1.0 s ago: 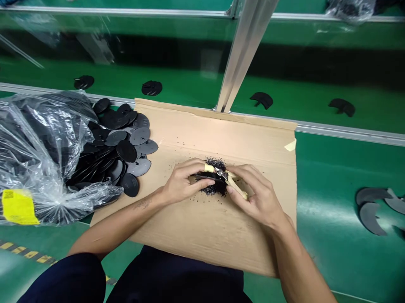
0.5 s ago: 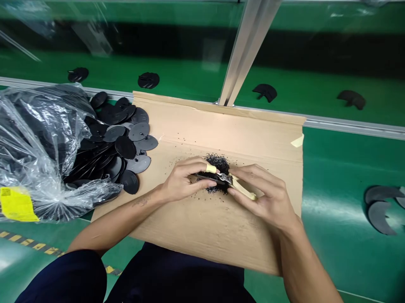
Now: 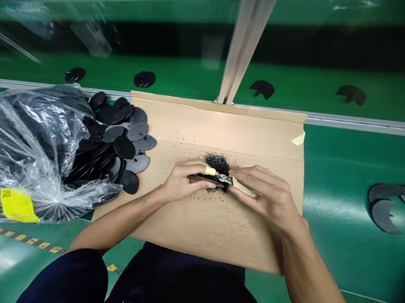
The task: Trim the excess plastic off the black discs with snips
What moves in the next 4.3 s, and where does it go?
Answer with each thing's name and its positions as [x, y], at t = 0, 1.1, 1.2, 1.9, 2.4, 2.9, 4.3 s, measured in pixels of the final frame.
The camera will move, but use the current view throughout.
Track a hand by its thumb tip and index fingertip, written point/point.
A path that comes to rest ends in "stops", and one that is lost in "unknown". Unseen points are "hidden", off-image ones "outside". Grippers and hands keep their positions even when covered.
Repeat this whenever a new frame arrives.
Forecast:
yellow-handled snips: [232, 182] [236, 179] [237, 178] [231, 196] [246, 180] [239, 182] [241, 178]
left hand: [218, 185]/[219, 175] [217, 179]/[217, 171] [216, 178]/[216, 169] [210, 176]/[218, 174] [203, 173]/[218, 168] [209, 176]/[219, 171] [213, 181]/[224, 171]
right hand: [230, 185]/[225, 172] [235, 179]/[232, 169] [234, 179]/[232, 168] [227, 188]/[223, 180] [244, 178]/[236, 166] [238, 180]/[229, 169] [241, 174]/[231, 166]

